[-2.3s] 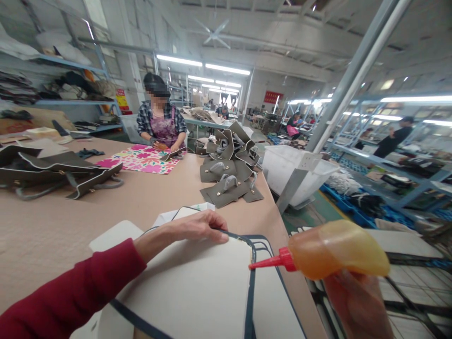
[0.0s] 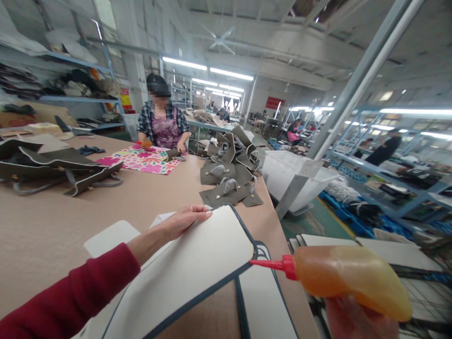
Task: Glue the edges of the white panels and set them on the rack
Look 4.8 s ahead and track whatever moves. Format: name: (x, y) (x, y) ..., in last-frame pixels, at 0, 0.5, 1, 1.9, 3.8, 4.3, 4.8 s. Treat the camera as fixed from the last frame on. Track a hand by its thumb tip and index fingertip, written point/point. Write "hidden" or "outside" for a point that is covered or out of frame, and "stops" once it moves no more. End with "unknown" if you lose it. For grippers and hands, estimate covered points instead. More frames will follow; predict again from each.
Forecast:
amber glue bottle with red nozzle: (340, 275) (337, 258) (326, 251) (316, 255) (307, 268) (318, 237) (306, 256)
white panel with dark border: (185, 275) (203, 271) (198, 272) (190, 277) (198, 259) (195, 266) (195, 268)
left hand: (214, 215)/(212, 219) (211, 215)/(205, 221) (206, 215)/(201, 222) (209, 214)/(202, 220) (209, 195)/(202, 200) stops
right hand: (337, 284)/(354, 270) (333, 265)/(354, 257) (327, 259)/(342, 247) (315, 266)/(329, 250) (307, 280)/(310, 265) (320, 245)/(331, 227) (309, 267)/(316, 249)

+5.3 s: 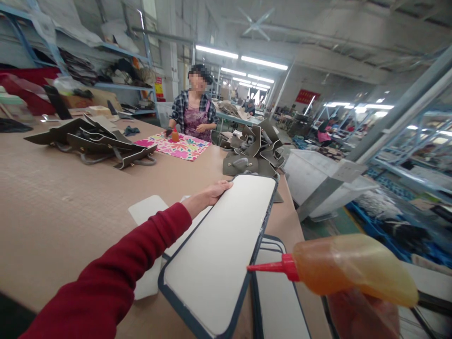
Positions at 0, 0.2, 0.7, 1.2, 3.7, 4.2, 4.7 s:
amber glue bottle with red nozzle: (344, 266) (343, 267) (341, 271) (340, 272) hidden hidden (387, 297)
white panel with dark border: (224, 247) (224, 247) (224, 241) (223, 234) (253, 251) (244, 255) (252, 247)
left hand: (234, 186)/(232, 188) (234, 185)/(232, 187) (231, 185)/(230, 186) (226, 184)/(230, 183) (252, 242)/(251, 224) (253, 245)/(252, 232) (262, 232)/(263, 234)
right hand: (334, 280)/(342, 257) (332, 283)/(340, 261) (333, 285)/(337, 259) (349, 275)/(336, 258) unknown

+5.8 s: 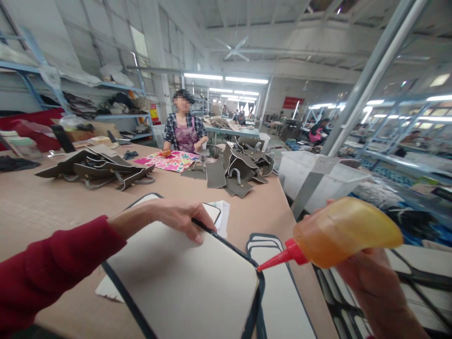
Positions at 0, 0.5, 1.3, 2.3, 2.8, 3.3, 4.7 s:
amber glue bottle with red nozzle: (339, 234) (342, 239) (331, 237) (329, 243) (326, 240) (301, 237) (310, 207)
white panel with dark border: (180, 282) (185, 270) (193, 251) (192, 235) (201, 241) (210, 233) (188, 237)
left hand: (202, 246)/(211, 245) (204, 236)/(210, 238) (208, 220)/(217, 223) (207, 211)/(216, 211) (211, 210)/(219, 208) (214, 209)/(220, 206) (203, 210)/(215, 213)
right hand: (342, 240)/(336, 207) (344, 252)/(347, 228) (329, 244)/(334, 227) (324, 253)/(331, 230) (320, 249)/(340, 242) (297, 245)/(311, 240) (308, 214)/(310, 199)

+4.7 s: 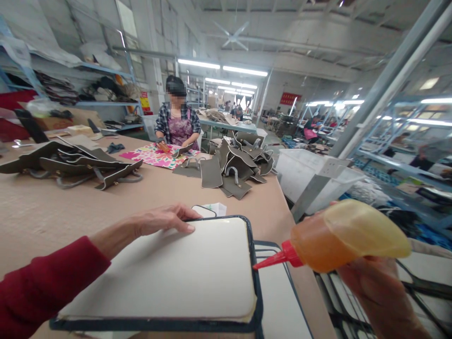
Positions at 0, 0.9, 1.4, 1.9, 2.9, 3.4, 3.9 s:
amber glue bottle with red nozzle: (341, 235) (350, 251) (350, 256) (343, 256) (315, 245) (305, 247) (302, 248)
white panel with dark border: (173, 275) (170, 268) (179, 267) (191, 260) (199, 262) (199, 264) (201, 267)
left hand: (196, 232)/(212, 232) (192, 226)/(206, 221) (196, 227)/(207, 220) (202, 225)/(210, 222) (210, 222)/(211, 222) (210, 219)/(209, 220) (212, 216)/(210, 218)
right hand: (342, 248)/(339, 221) (347, 264)/(355, 239) (345, 266)/(366, 256) (328, 261)/(353, 261) (310, 253)/(328, 241) (302, 254)/(317, 242) (300, 255)/(313, 242)

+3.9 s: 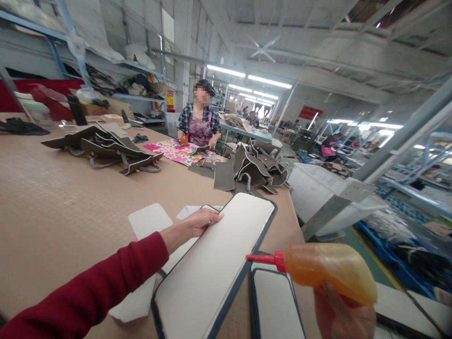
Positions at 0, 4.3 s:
amber glue bottle with red nozzle: (323, 268) (368, 282)
white panel with dark border: (213, 266) (227, 232)
left hand: (229, 218)/(226, 220) (235, 209)/(236, 208)
right hand: (321, 275)/(335, 265) (392, 295)/(368, 277)

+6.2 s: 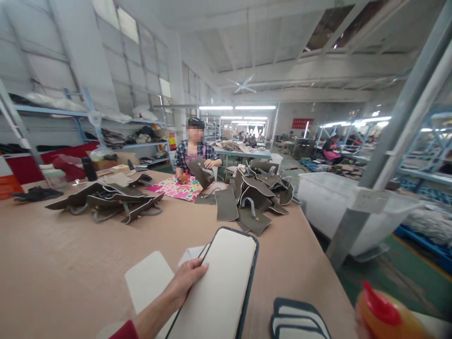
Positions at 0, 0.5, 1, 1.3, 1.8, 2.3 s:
amber glue bottle with red nozzle: hidden hidden (400, 318) (427, 335) outside outside
white panel with dark border: (219, 290) (216, 287) (227, 299) (232, 317) (222, 331) (223, 334)
left hand: (214, 261)/(216, 265) (213, 258)/(213, 261) (226, 262)/(226, 265) (234, 268)/(234, 268) (235, 268)/(234, 267) (238, 260)/(236, 260)

